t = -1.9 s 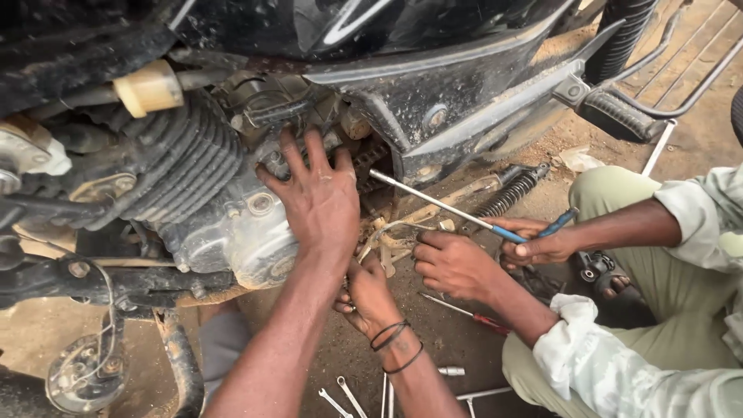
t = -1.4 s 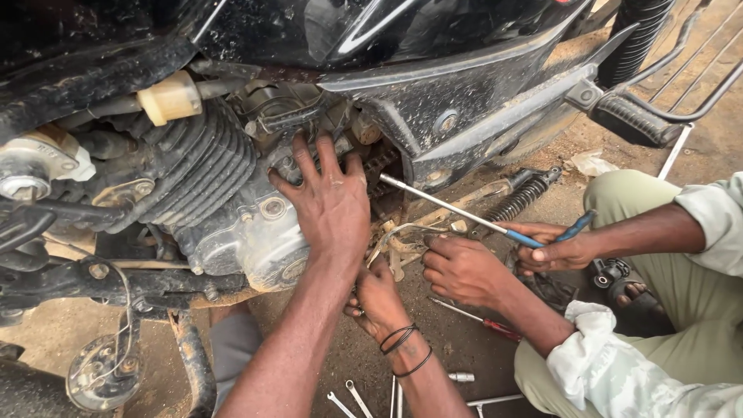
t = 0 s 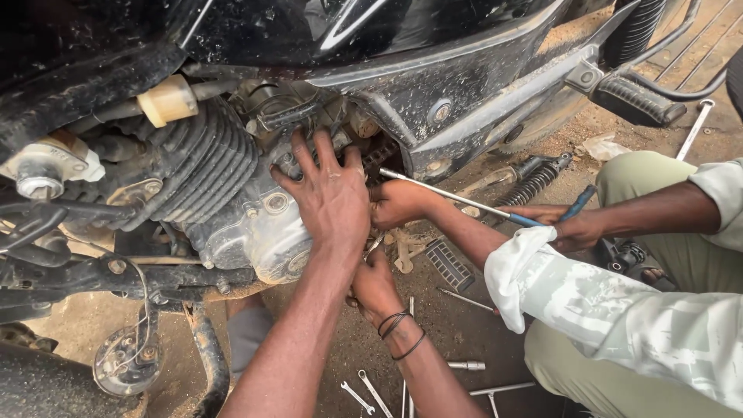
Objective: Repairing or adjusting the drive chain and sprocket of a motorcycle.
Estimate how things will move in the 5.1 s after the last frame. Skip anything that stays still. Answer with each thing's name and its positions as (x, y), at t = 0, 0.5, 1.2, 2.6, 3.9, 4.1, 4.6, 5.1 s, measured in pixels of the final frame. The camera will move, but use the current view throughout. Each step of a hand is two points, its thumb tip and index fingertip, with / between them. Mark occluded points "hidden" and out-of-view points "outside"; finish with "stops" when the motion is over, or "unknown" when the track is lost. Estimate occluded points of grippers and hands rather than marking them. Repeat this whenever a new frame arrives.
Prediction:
bent metal gear shift lever: (375, 245) (379, 250) (373, 269) (327, 356) (367, 299) stops
slim steel T-handle socket wrench: (493, 405) (493, 405) (493, 405) (493, 405) (493, 405) (493, 405) (489, 401) (419, 308)
left hand: (349, 171)/(347, 161) (352, 171)/(351, 159) (339, 177)/(341, 158) (325, 174)/(343, 157) (348, 142)/(338, 120) (335, 160)/(339, 122) (339, 171)/(351, 128) (366, 184)/(358, 131)
right hand: (351, 257)/(357, 252) (349, 253)/(359, 242) (367, 205)/(361, 195) (360, 178)/(362, 179) (370, 171)/(383, 177) (376, 161)/(377, 170) (374, 170)/(385, 175) (405, 332)/(395, 331)

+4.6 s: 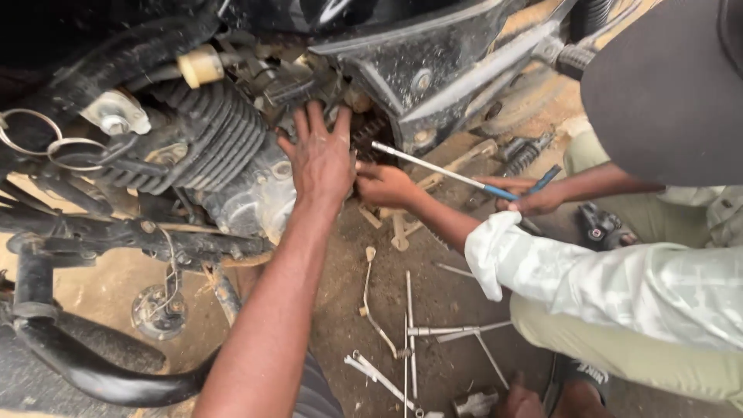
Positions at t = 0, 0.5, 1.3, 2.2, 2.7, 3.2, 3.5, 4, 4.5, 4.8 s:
slim steel T-handle socket wrench: (492, 361) (421, 288) (391, 280) (397, 275) (390, 275) (397, 271) (403, 262) (408, 264) (409, 279) (410, 278)
left hand: (335, 156)/(343, 115) (359, 162)/(348, 114) (361, 188)/(348, 144) (354, 182)/(347, 142) (358, 189)/(352, 149) (362, 184)/(358, 146) (357, 186)/(354, 150) (357, 187)/(358, 144) (349, 194)/(360, 146) (351, 195)/(363, 146)
right hand: (369, 161)/(379, 163) (407, 302)/(398, 303) (426, 265)/(435, 254) (435, 232)/(450, 244) (433, 265)/(450, 263) (399, 280)/(389, 292) (404, 272)/(392, 286) (410, 271)/(407, 278) (413, 255)/(408, 277) (406, 273)/(397, 291)

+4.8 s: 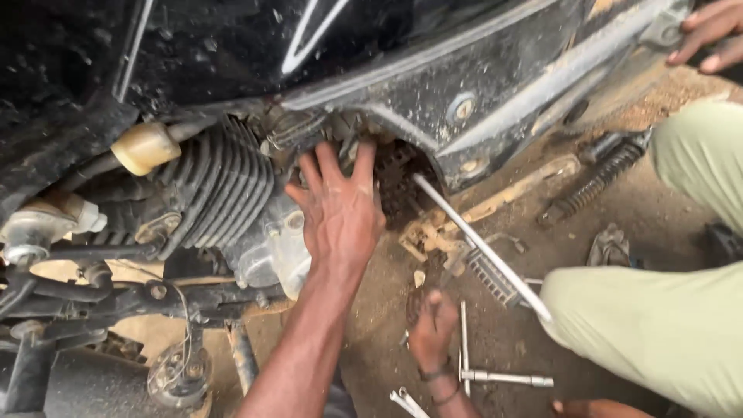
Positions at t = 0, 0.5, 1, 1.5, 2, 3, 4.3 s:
slim steel T-handle socket wrench: (443, 276) (437, 254) (442, 259) (437, 286) (434, 286) (535, 371) (587, 413)
dirty white rag: hidden hidden hidden hidden hidden outside (418, 353)
left hand: (355, 204)/(365, 143) (366, 210)/(365, 140) (355, 194)/(361, 135) (341, 201)/(362, 140) (349, 204)/(363, 143) (451, 279)/(417, 238) (392, 353)/(403, 354)
right hand: (430, 287)/(421, 305) (434, 281)/(420, 296) (425, 277)/(420, 292) (422, 299)/(412, 313) (420, 292)/(412, 312) (531, 373)/(541, 374) (416, 373)/(405, 363)

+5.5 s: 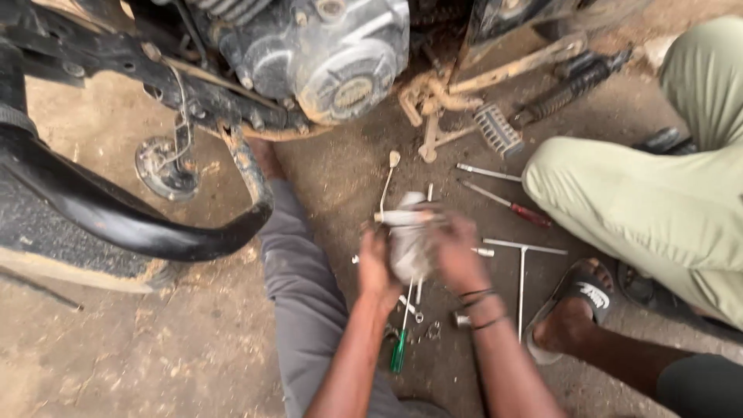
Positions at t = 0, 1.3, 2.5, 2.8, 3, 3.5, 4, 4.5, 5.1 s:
dirty white rag: (410, 238) (382, 245) (405, 252) (403, 259) (401, 256) (389, 228) (442, 254) (413, 252) (373, 222)
small metal sprocket lock washer: (433, 331) (433, 331) (416, 258) (417, 256) (417, 258) (472, 200) (457, 236) (428, 236) (437, 205)
left hand: (363, 231)/(395, 219) (376, 217)/(375, 217) (412, 251)/(399, 240) (403, 246)/(395, 246) (398, 242)/(392, 243) (376, 231)/(382, 227) (431, 247)/(445, 234) (397, 231)/(421, 255) (363, 227)/(377, 222)
right hand: (422, 222)/(418, 206) (431, 288)/(421, 278) (418, 256)/(414, 249) (421, 255)/(413, 240) (423, 252)/(414, 237) (471, 218)/(466, 210) (456, 247)/(459, 237) (434, 238)/(421, 222) (446, 209)/(443, 210)

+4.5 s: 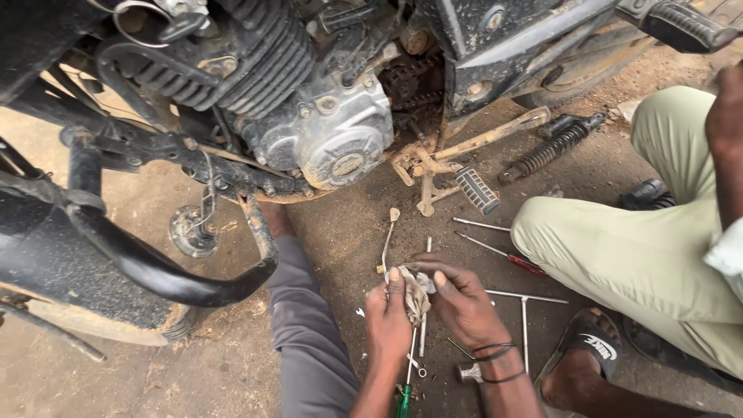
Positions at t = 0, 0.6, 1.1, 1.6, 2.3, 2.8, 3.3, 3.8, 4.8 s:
dirty white rag: (414, 293) (377, 266) (345, 257) (400, 293) (347, 245) (354, 279) (337, 302) (347, 305) (345, 305)
small metal sprocket lock washer: (423, 279) (425, 253) (428, 258) (447, 243) (368, 278) (378, 271) (435, 155) (403, 99) (409, 106)
left hand: (398, 273)/(421, 295) (366, 271)/(379, 266) (342, 251)/(354, 259) (386, 287)/(404, 288) (339, 258)/(360, 244) (345, 278)/(359, 278) (327, 301)/(330, 295) (348, 310)/(345, 306) (344, 309)/(341, 311)
right hand: (432, 280)/(419, 265) (439, 254)/(437, 254) (420, 272)/(419, 267) (432, 257)/(438, 249) (369, 295)/(368, 268) (372, 283)/(376, 258) (426, 170)/(426, 165) (404, 113)/(411, 106) (412, 119)/(418, 109)

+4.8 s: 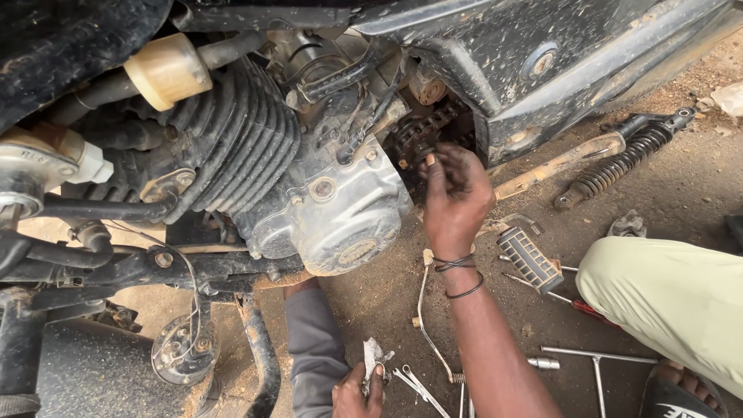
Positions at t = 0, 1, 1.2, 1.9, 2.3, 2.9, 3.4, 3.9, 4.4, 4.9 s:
left hand: (375, 367)/(372, 366) (374, 370)/(362, 364) (374, 368)/(366, 363) (376, 369)/(370, 366) (376, 368)/(369, 362) (372, 365)/(368, 361) (373, 366)/(363, 360) (372, 367)/(362, 361) (350, 347)/(372, 331) (386, 342)/(377, 333)
right hand: (432, 159)/(439, 145) (416, 163)/(429, 148) (415, 164)/(430, 145) (414, 161)/(426, 148) (412, 159)/(429, 146) (410, 161)/(426, 150) (409, 160)/(426, 149) (409, 159)/(428, 147) (375, 371)/(365, 349) (441, 390)/(447, 393)

